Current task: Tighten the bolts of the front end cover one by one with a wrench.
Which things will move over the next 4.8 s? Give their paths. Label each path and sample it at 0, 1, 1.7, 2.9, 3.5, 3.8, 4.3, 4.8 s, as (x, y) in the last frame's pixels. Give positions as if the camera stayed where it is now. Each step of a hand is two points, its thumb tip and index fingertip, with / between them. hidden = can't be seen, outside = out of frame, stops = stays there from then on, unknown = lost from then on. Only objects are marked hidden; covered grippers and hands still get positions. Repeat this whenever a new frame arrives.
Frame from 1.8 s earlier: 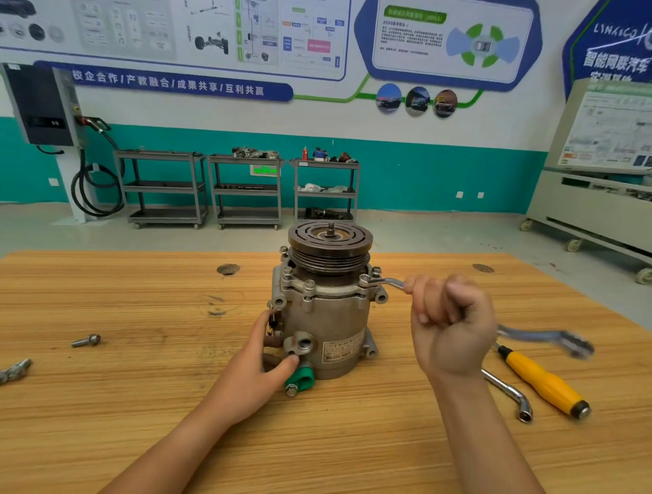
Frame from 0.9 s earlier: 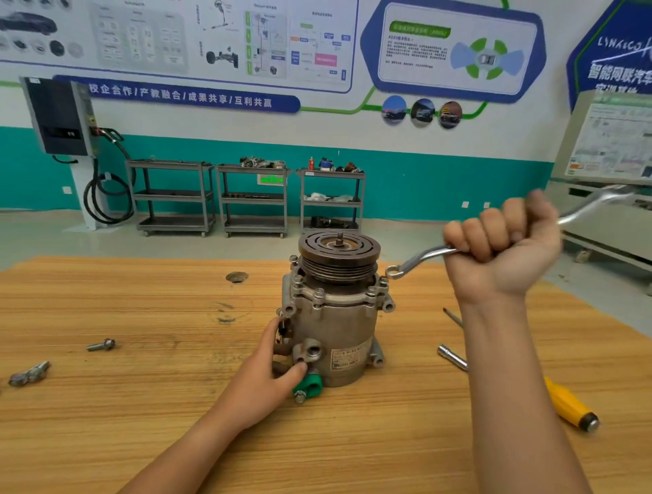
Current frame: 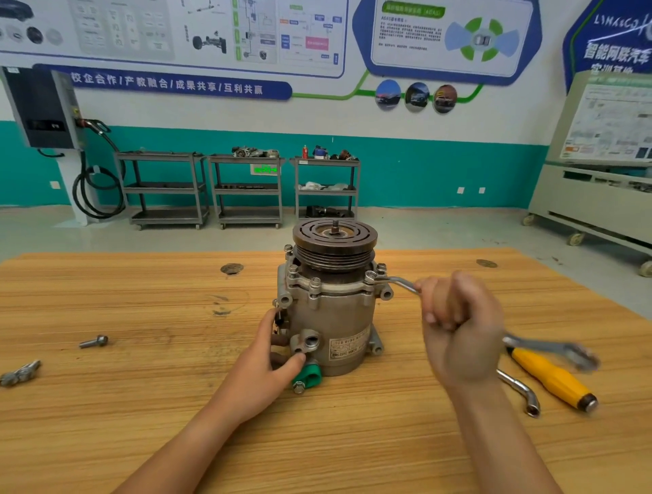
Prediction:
silver offset ring wrench: (469, 316) (453, 233) (471, 294) (446, 245) (452, 268) (466, 317) (310, 277) (450, 250)
left hand: (306, 350)/(278, 297) (306, 349)/(278, 296) (306, 350)/(278, 296) (306, 349)/(277, 296) (307, 350)/(277, 297) (306, 350)/(278, 295) (302, 355)/(292, 317) (307, 350)/(278, 296)
right hand: (440, 271)/(447, 318) (464, 198)/(470, 229) (475, 251)/(470, 298) (465, 206)/(462, 241) (472, 231)/(472, 272) (438, 272)/(441, 323) (271, 239)/(281, 289) (472, 216)/(470, 247)

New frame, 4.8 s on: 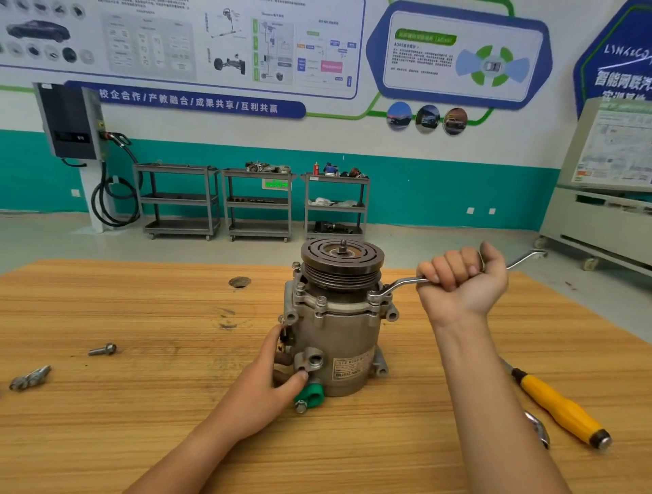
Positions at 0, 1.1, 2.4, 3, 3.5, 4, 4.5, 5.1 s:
silver offset ring wrench: (456, 274) (461, 276) (486, 265) (465, 307) (479, 304) (295, 309) (491, 276) (470, 288)
left hand: (311, 368)/(284, 313) (309, 368)/(284, 313) (310, 368)/(285, 313) (310, 368)/(282, 312) (310, 368)/(282, 313) (299, 379)/(300, 363) (311, 366)/(284, 312) (311, 367)/(283, 312)
right hand: (479, 241)/(476, 273) (473, 241)/(475, 278) (506, 227)/(501, 261) (482, 273)/(485, 304) (476, 258)/(479, 297) (267, 276)/(275, 312) (510, 243)/(510, 273) (479, 253)/(480, 281)

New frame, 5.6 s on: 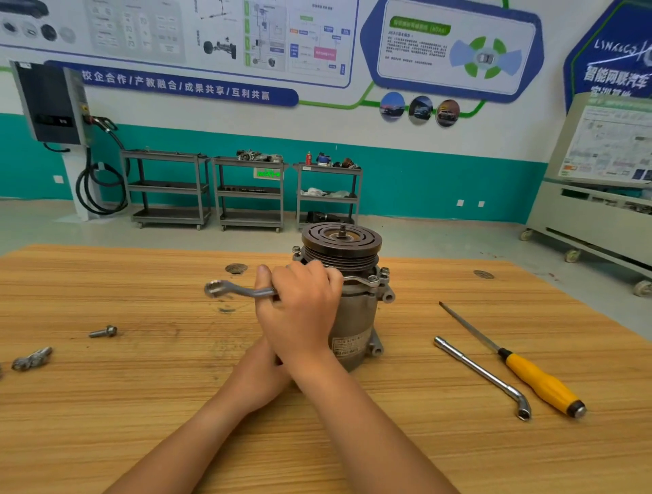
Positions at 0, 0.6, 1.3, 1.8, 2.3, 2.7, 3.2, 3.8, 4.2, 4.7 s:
silver offset ring wrench: (295, 289) (481, 231) (466, 274) (389, 285) (482, 260) (455, 295) (478, 277) (435, 243) (464, 311) (505, 234)
left hand: (300, 354)/(307, 344) (310, 343)/(280, 298) stops
right hand: (269, 273)/(268, 299) (504, 196)/(495, 224) (479, 246)/(483, 270) (369, 240)/(357, 301) (514, 226)/(494, 258) (467, 253)/(430, 294) (512, 231)/(468, 260) (440, 224)/(451, 232) (483, 270)/(464, 292) (561, 191)/(505, 228)

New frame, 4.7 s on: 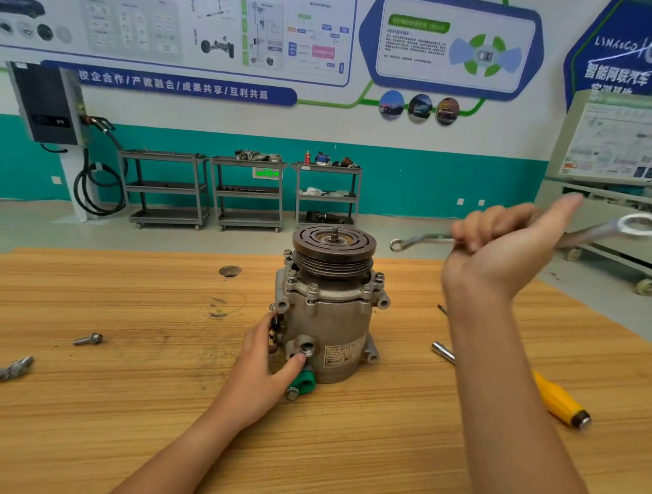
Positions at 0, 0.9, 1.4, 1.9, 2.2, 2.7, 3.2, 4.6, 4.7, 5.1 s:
silver offset ring wrench: (504, 237) (430, 245) (434, 326) (453, 264) (485, 236) (444, 246) (433, 324) (471, 284) (469, 307) (458, 309)
right hand: (565, 192)/(505, 232) (436, 219)/(448, 232) (413, 286)/(392, 314) (485, 213)/(422, 255) (521, 200)/(504, 222) (460, 210)/(464, 233) (419, 285)/(396, 315) (488, 264)/(485, 268) (486, 275)/(478, 283) (502, 267)/(455, 279)

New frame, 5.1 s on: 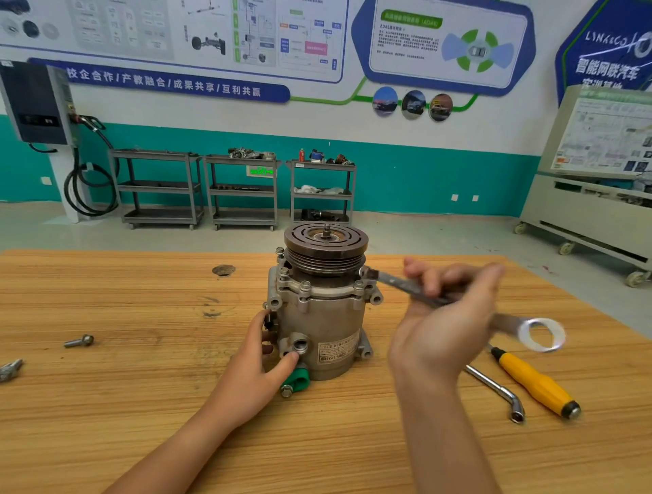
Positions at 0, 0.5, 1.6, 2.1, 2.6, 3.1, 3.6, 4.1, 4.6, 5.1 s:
silver offset ring wrench: (448, 304) (451, 289) (454, 259) (447, 252) (437, 306) (480, 278) (447, 249) (457, 301) (492, 285) (458, 266)
left hand: (301, 350)/(271, 297) (383, 283)/(378, 262) (275, 332)/(267, 292) (283, 347)/(265, 301) (287, 352)/(263, 301) (288, 356)/(265, 301) stops
right hand: (491, 261)/(445, 273) (468, 252)/(463, 255) (471, 241)/(464, 255) (458, 233)/(453, 246) (437, 265)/(415, 286) (507, 237)/(477, 266) (452, 236)/(456, 244) (478, 269)/(462, 287) (521, 251)/(493, 249) (465, 259)/(460, 247)

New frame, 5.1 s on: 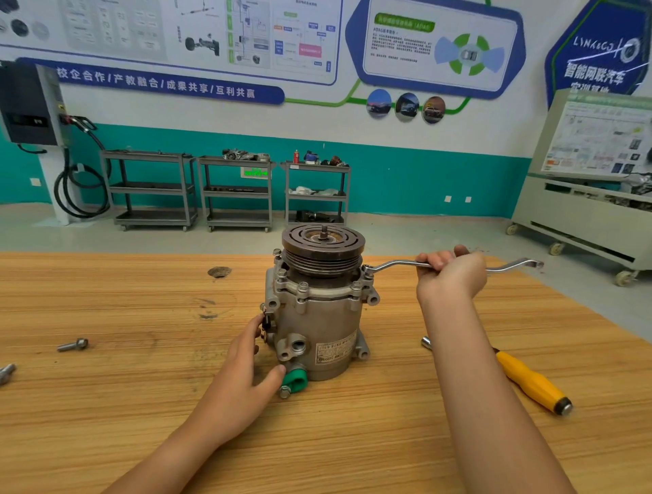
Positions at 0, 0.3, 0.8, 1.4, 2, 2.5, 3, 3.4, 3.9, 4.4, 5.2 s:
silver offset ring wrench: (453, 267) (457, 269) (412, 317) (467, 233) (403, 234) (452, 260) (495, 273) (426, 242) (444, 264) (491, 277) (448, 276)
right hand: (460, 259)/(455, 248) (465, 244)/(455, 247) (386, 291)/(391, 278) (481, 207)/(471, 203) (400, 208)/(393, 211) (458, 242)/(456, 244) (526, 235)/(518, 247) (428, 227)/(438, 230) (445, 255)/(453, 257) (515, 246)/(502, 259) (454, 260)/(458, 263)

